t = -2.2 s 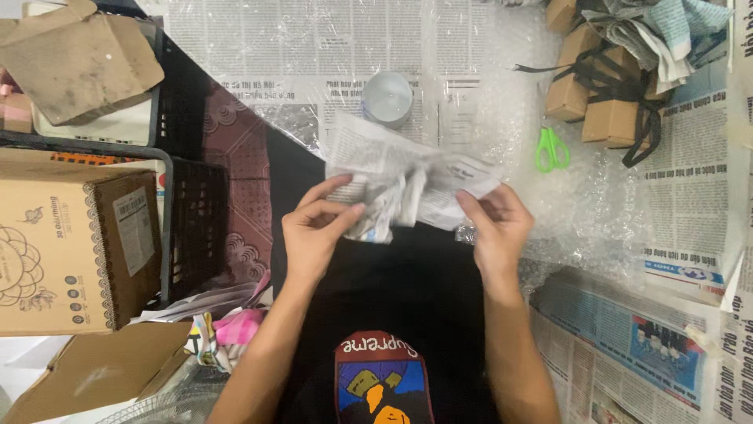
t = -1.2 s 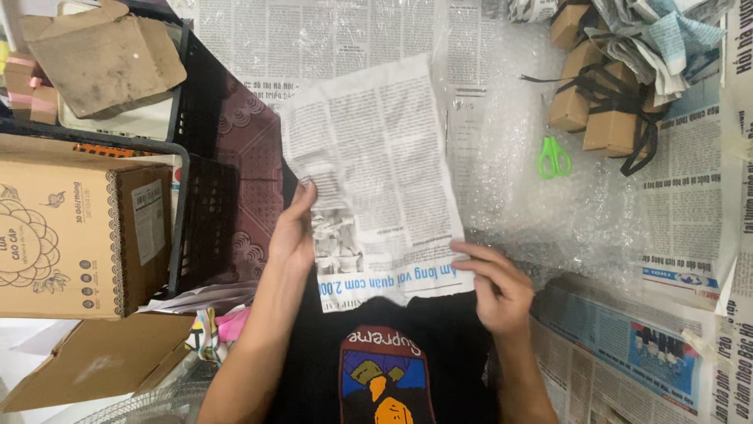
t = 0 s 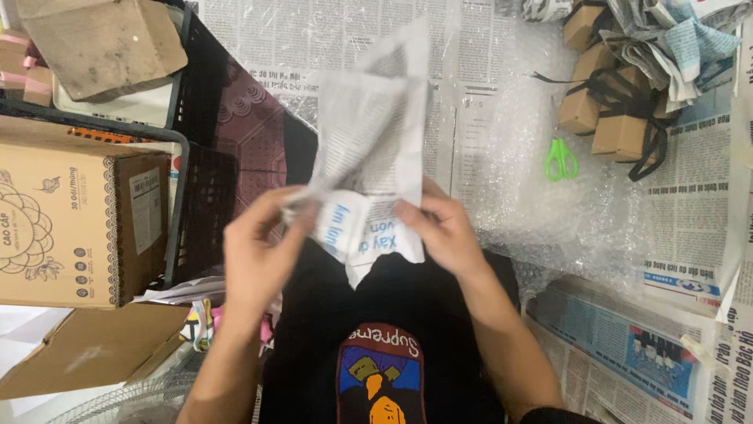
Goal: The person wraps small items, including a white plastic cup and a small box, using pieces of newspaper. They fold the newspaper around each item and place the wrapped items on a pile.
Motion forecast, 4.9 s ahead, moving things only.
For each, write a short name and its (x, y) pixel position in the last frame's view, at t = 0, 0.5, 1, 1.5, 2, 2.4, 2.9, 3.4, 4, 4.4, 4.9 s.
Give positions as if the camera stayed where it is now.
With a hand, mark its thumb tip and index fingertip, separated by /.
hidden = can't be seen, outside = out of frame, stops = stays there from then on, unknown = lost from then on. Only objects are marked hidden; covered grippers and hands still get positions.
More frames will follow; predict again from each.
newspaper sheet: (372, 159) (322, 117) (322, 98) (416, 95) (407, 105) (389, 91) (360, 75) (441, 99) (469, 108) (481, 109) (485, 104)
white cup with blue print: (409, 96) (409, 96) (409, 96) (409, 96) (409, 96) (409, 96) (551, 92) (409, 131) (411, 128) (408, 133) (403, 133)
left hand: (310, 212)/(307, 192) (247, 189)/(233, 164) (227, 155)/(238, 177) (331, 133)/(317, 107) (371, 101)/(346, 128) (322, 173)/(294, 145) (337, 167)/(305, 121) (359, 191)/(346, 134) (387, 165)/(389, 100) (417, 168)/(404, 109) (393, 130)/(392, 109)
right hand: (401, 212)/(389, 198) (431, 137)/(422, 121) (419, 132)/(420, 127) (453, 156)/(456, 147) (475, 147)/(484, 145) (505, 136)/(519, 134) (523, 135)/(572, 134) (405, 168)/(414, 152) (405, 160)/(427, 124) (417, 166)/(426, 108) (452, 172)/(469, 149)

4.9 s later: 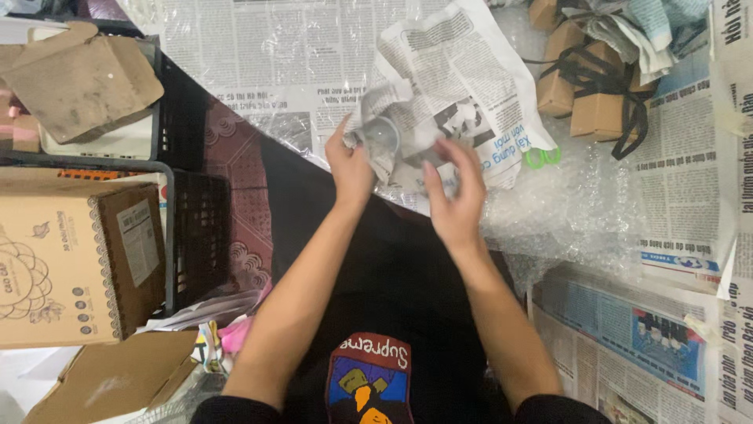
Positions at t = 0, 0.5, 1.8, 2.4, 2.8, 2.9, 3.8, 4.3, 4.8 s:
newspaper sheet: (449, 104) (448, 106) (426, 84) (400, 71) (401, 73) (396, 75) (393, 113) (369, 124) (381, 140)
left hand: (365, 137)/(362, 116) (375, 146)/(377, 135) (367, 130)/(352, 119) (366, 123)/(365, 109) (371, 130)/(368, 112) (375, 132)/(376, 115) (381, 173)/(379, 144) (375, 151)/(373, 133) (384, 159)/(382, 136)
right hand: (423, 173)/(436, 149) (371, 217)/(376, 193) (370, 167)/(379, 155) (380, 170)/(380, 150) (407, 147)/(410, 120) (408, 143)/(400, 121) (406, 144)/(403, 136) (395, 151)/(392, 130) (421, 149)/(410, 137)

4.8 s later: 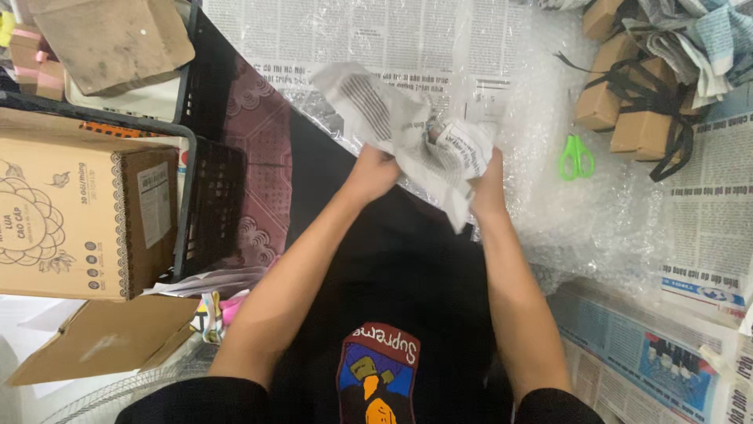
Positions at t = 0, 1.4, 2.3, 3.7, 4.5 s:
newspaper sheet: (414, 135) (423, 149) (412, 150) (426, 183) (424, 181)
left hand: (415, 155)/(415, 131) (412, 158)/(413, 143) (416, 165)/(415, 130) (389, 186)/(396, 167) (399, 205)/(409, 161)
right hand: (455, 149)/(444, 135) (425, 159)/(451, 126) (435, 134)/(437, 119) (436, 195)/(437, 159) (452, 176)/(422, 157)

